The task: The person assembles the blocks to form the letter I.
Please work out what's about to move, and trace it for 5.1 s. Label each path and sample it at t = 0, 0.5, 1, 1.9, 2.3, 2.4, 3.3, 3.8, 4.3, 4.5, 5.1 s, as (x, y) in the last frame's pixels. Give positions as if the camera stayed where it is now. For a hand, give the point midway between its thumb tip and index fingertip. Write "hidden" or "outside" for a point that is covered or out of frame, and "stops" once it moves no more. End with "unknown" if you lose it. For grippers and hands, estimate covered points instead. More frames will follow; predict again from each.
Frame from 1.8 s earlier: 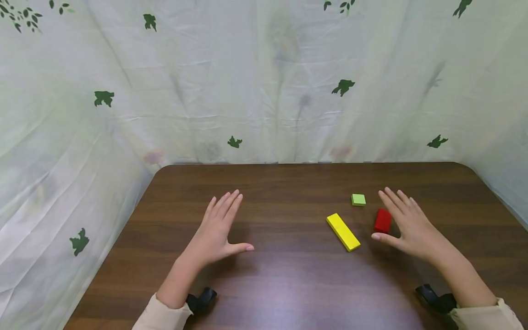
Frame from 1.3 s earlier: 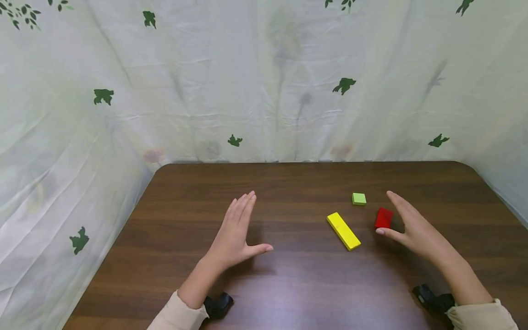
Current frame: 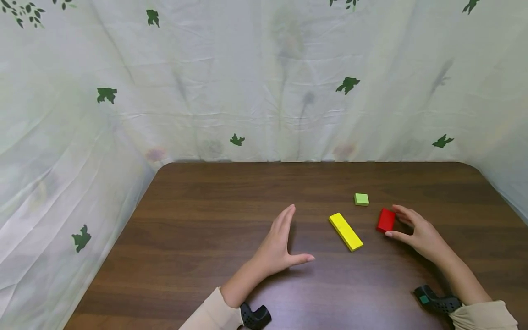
long yellow block: (346, 232) (346, 232) (346, 232) (346, 232) (347, 231) (347, 231) (346, 229) (347, 225) (347, 227) (342, 227) (330, 228)
left hand: (297, 230) (310, 232) (321, 234) (332, 232) (336, 232) (336, 231) (335, 228) (336, 226) (336, 228) (332, 228) (320, 229)

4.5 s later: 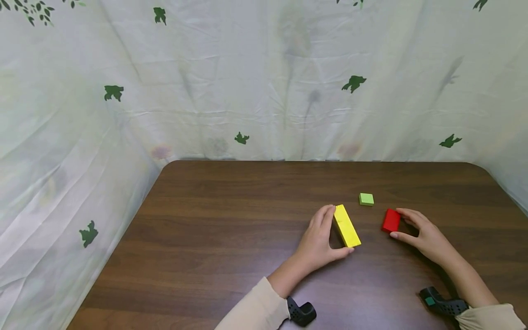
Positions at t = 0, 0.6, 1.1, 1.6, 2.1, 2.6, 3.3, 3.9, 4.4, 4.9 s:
long yellow block: (346, 226) (334, 227) (325, 229) (318, 233) (315, 236) stops
red rectangular block: (391, 221) (391, 221) (391, 221) (391, 221) (391, 221) (391, 221) (391, 221) (392, 220) (384, 222) (374, 227)
left hand: (337, 227) (324, 228) (315, 230) (309, 233) (305, 235) (305, 237) (304, 236) stops
right hand: (386, 222) (385, 222) (385, 222) (385, 222) (385, 222) (386, 222) (386, 222) (386, 222) (379, 224) (368, 229)

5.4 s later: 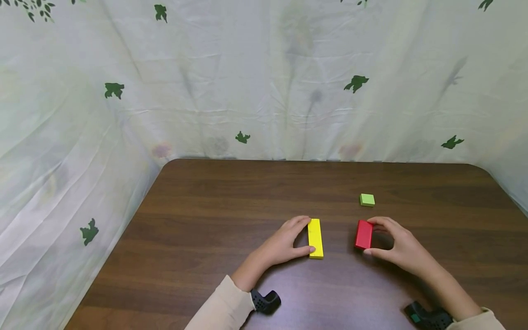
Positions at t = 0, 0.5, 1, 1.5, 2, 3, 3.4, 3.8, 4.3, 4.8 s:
red rectangular block: (364, 235) (353, 243) (343, 253) (336, 262) (331, 269) (325, 278) (324, 280) (323, 279) (319, 276) (318, 274)
right hand: (358, 237) (347, 246) (337, 256) (329, 264) (325, 271) (318, 279) (317, 282) (318, 280) (315, 277) (314, 275)

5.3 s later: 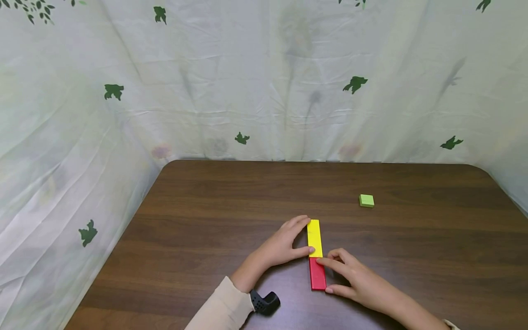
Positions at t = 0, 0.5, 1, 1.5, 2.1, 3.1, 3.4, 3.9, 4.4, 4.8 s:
left hand: (304, 234) (302, 232) (304, 241) (306, 251) stops
right hand: (312, 276) (312, 276) (313, 276) (313, 276) (320, 258) (332, 225) (337, 215) (348, 202) (359, 198) (359, 199)

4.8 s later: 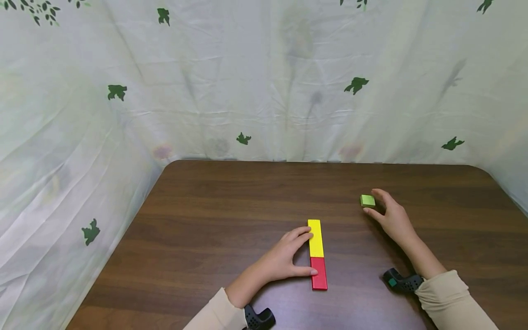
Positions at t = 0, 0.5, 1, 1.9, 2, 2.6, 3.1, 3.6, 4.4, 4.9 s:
small light green square block: (367, 201) (368, 200) (367, 201) (357, 199) (355, 198) (344, 199) (336, 199) (330, 200) (323, 201) (318, 203)
right hand: (360, 199) (361, 199) (360, 201) (349, 199) (348, 199) (337, 200) (329, 201) (323, 201) (316, 203) (311, 204)

